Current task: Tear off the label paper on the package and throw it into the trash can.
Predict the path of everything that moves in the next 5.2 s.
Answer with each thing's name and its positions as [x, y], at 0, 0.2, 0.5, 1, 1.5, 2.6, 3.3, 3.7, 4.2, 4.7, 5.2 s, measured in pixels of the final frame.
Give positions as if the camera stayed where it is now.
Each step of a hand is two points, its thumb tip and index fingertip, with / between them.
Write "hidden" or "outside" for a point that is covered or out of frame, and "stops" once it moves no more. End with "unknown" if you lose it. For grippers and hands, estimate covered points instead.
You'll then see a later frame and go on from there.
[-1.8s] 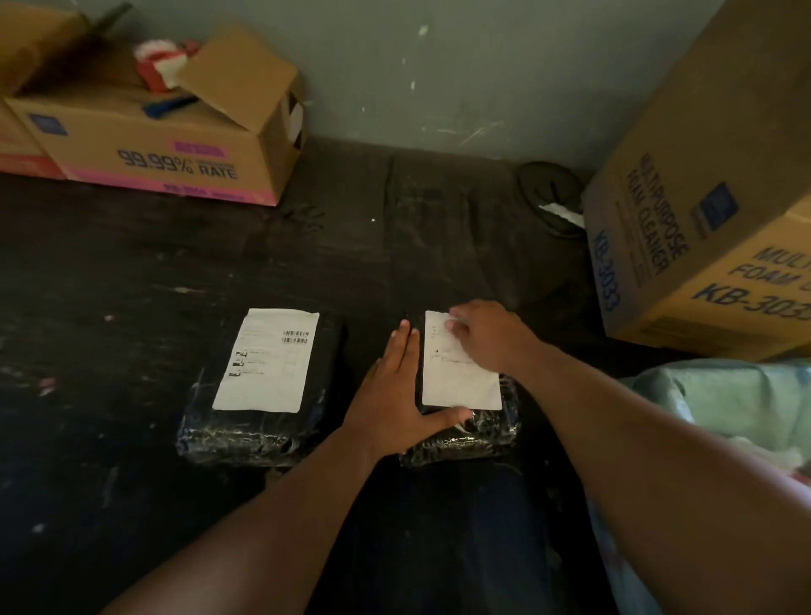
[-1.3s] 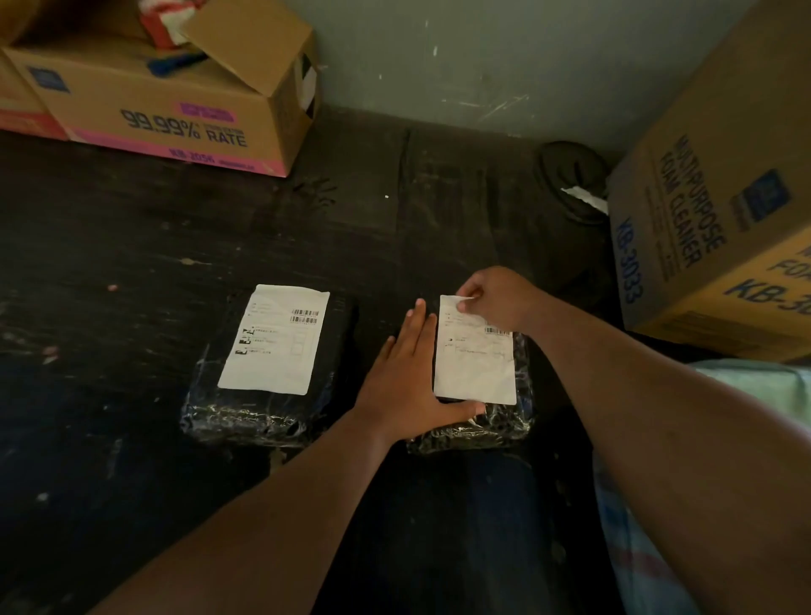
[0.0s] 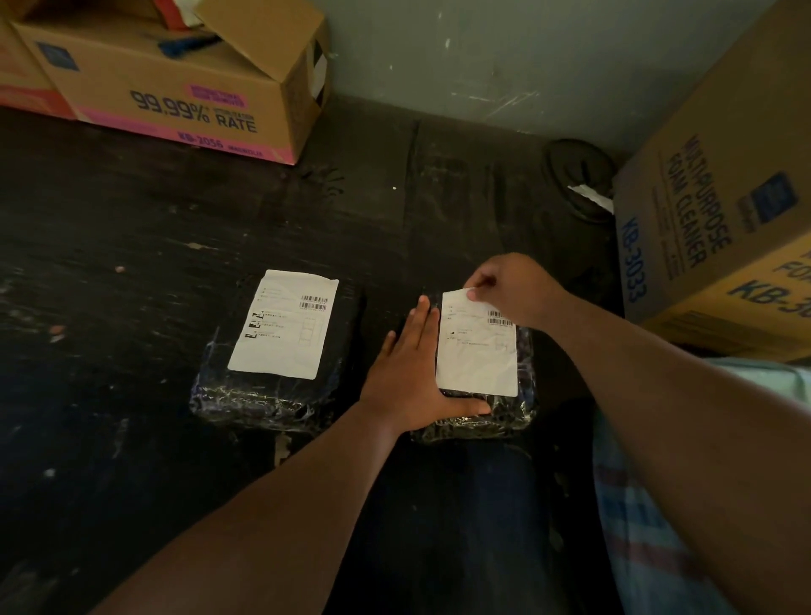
white shipping label: [478, 344] [478, 340] [478, 342] [479, 345] [479, 350] [499, 366] [535, 378] [686, 441] outside outside outside
left hand: [488, 408]/[436, 303] [491, 407]/[436, 301] [491, 408]/[436, 302] [492, 410]/[436, 302] [491, 407]/[435, 302] [487, 411]/[433, 303] [488, 415]/[436, 308] [518, 418]/[482, 331] outside/[783, 467] outside/[760, 464] [805, 565]/[744, 455]
right hand: [471, 292]/[466, 291] [475, 298]/[469, 279] [476, 295]/[476, 296] [482, 299]/[475, 282] [479, 309]/[479, 312] [548, 340]/[528, 343] [607, 343]/[585, 318] outside outside outside outside

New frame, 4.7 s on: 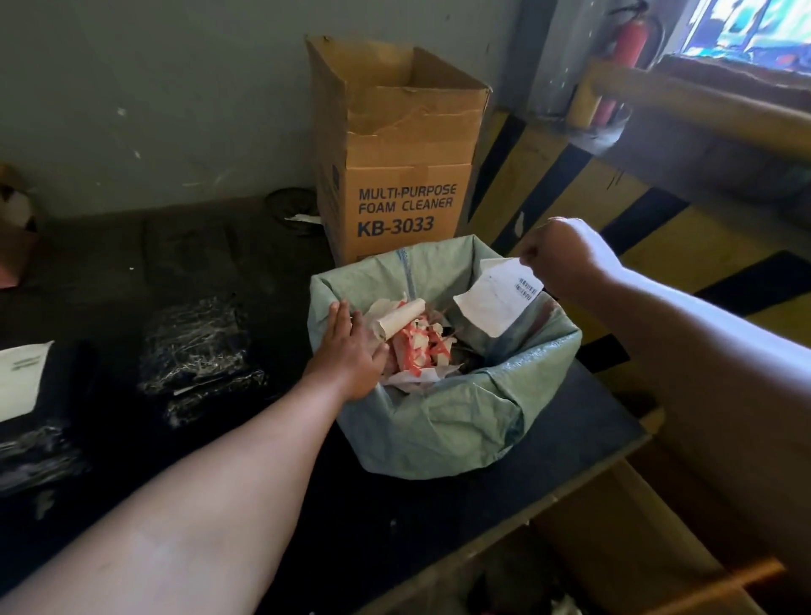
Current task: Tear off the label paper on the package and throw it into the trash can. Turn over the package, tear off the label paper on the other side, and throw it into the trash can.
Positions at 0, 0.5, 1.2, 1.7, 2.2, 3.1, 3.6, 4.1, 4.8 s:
white shipping label: [499, 297] [491, 341] [491, 341] hidden hidden hidden hidden hidden hidden
black plastic-wrapped package: [196, 347] [196, 347] [196, 347] [192, 343] [201, 344] [192, 356] [231, 486] [238, 496] [238, 496]
left hand: [384, 340]/[350, 305] [372, 339]/[337, 304] [172, 362]/[125, 339] [182, 357]/[138, 332] [184, 357]/[140, 332] [155, 490]/[128, 456] [133, 533]/[118, 497] [132, 513]/[129, 500] [209, 400]/[153, 353]
right hand: [532, 260]/[522, 264] [452, 257]/[451, 258] [213, 337]/[228, 314] [184, 331]/[202, 306] [186, 327]/[203, 305] [187, 343]/[212, 315] [232, 499]/[256, 456] [233, 475]/[251, 473] [179, 332]/[181, 325]

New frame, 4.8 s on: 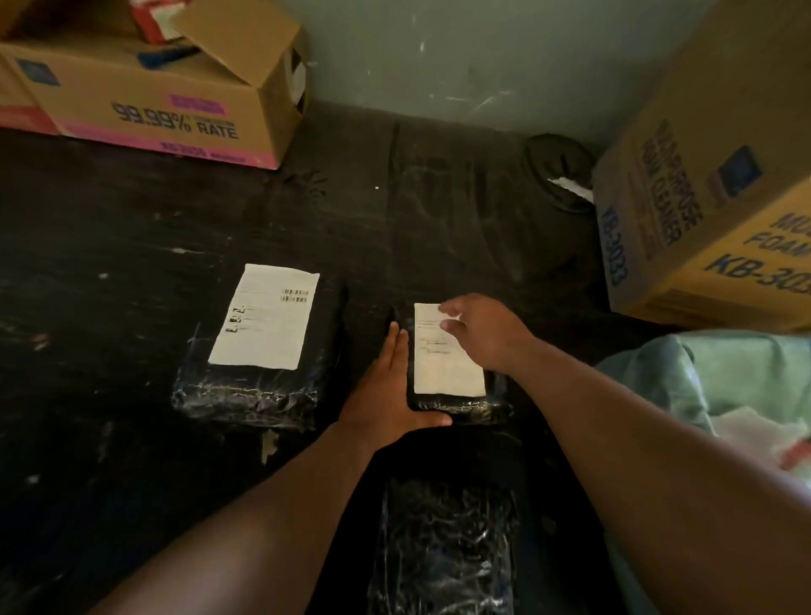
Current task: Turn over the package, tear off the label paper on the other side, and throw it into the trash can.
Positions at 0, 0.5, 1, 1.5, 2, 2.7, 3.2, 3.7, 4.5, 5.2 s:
right hand: [444, 321]/[440, 307] [427, 303]/[425, 303] [425, 300]/[422, 303] [441, 302]/[431, 298] [449, 305]/[443, 302] [439, 303]/[434, 304] [425, 302]/[423, 305] [433, 309]/[423, 287] [433, 305]/[429, 306] [442, 315]/[440, 314]

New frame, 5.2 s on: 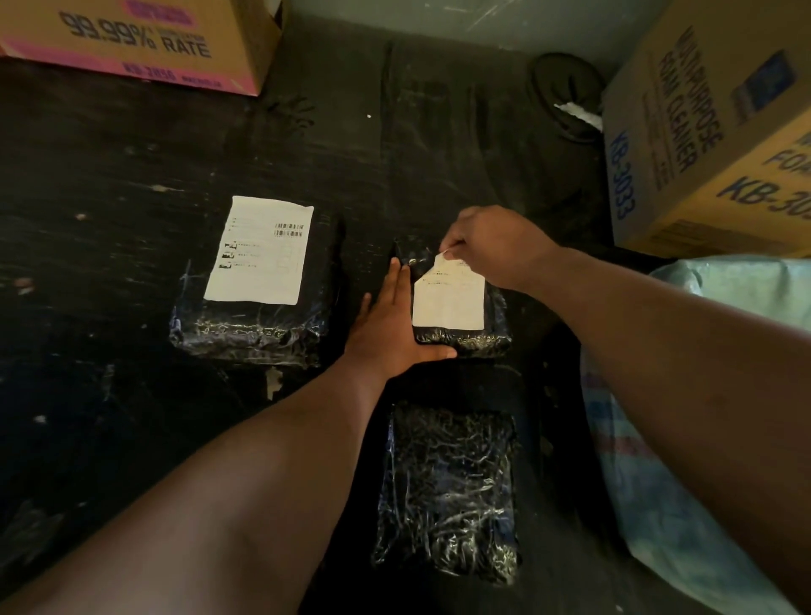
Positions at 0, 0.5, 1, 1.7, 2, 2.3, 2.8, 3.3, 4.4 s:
white shipping label: [450, 293] [451, 302] [457, 319] [490, 352] [595, 351] outside hidden hidden hidden
left hand: [456, 353]/[403, 263] [454, 355]/[403, 264] [454, 355]/[403, 265] [452, 357]/[401, 264] [449, 355]/[403, 263] [540, 323]/[500, 260] [808, 402]/[741, 321] [798, 402]/[738, 326] [797, 401]/[741, 329]
right hand: [445, 248]/[443, 248] [456, 256]/[452, 256] [469, 267]/[464, 268] [518, 268]/[509, 264] [580, 242]/[560, 223] outside/[798, 212] outside outside outside

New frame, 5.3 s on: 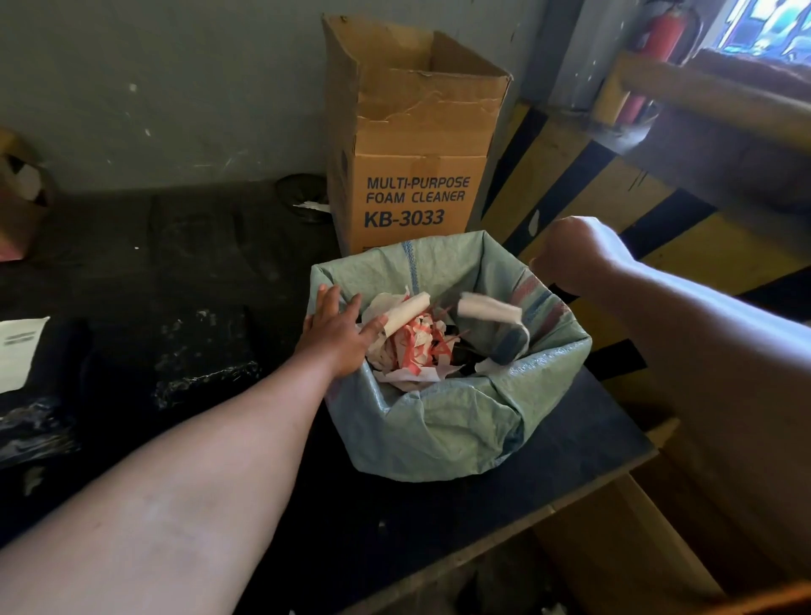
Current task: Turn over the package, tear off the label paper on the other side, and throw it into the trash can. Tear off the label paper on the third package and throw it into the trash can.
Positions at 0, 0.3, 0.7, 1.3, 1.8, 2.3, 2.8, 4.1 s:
black plastic-wrapped package: [207, 356] [207, 356] [207, 356] [207, 356] [199, 348] [180, 359] [184, 478] [199, 479]
left hand: [383, 315]/[358, 290] [386, 317]/[359, 290] [219, 358]/[196, 330] [151, 420]/[142, 393] [156, 423]/[141, 394] [137, 460]/[130, 428] [110, 570]/[91, 526] outside
right hand: [536, 257]/[548, 257] [476, 258]/[482, 247] [271, 291]/[281, 275] [199, 347]/[219, 321] [189, 344]/[220, 318] [179, 345]/[204, 318] [191, 469]/[216, 425] outside

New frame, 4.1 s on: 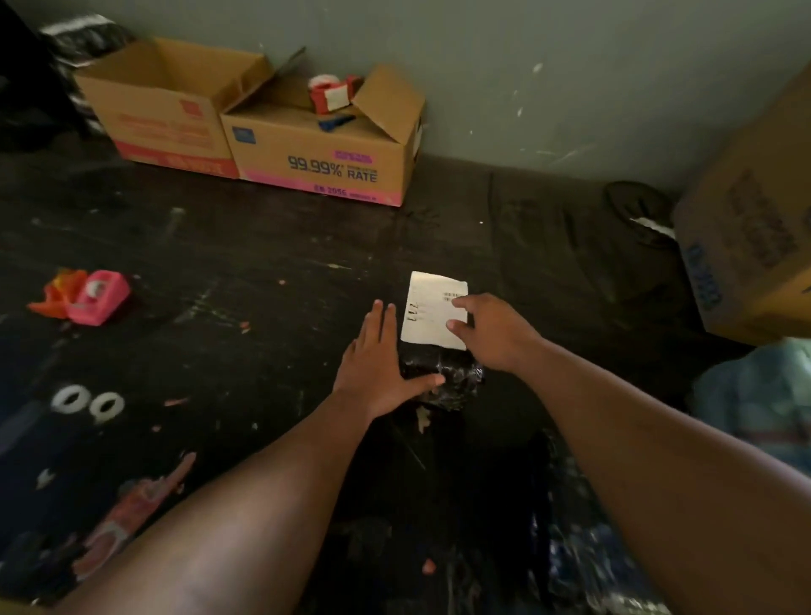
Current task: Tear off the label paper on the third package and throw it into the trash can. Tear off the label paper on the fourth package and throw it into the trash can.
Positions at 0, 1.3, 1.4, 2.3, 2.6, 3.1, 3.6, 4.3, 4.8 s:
white shipping label with item pictures: [435, 311] [432, 304] [433, 297] [624, 262] outside outside outside outside hidden
left hand: [445, 379]/[389, 301] [444, 365]/[393, 295] [445, 366]/[394, 296] [465, 328]/[411, 283] [667, 374]/[618, 315] outside outside outside [483, 353]/[444, 308]
right hand: [450, 320]/[453, 297] [433, 258]/[430, 263] [435, 252]/[432, 255] [656, 236]/[640, 223] outside outside outside outside [599, 369]/[593, 342]

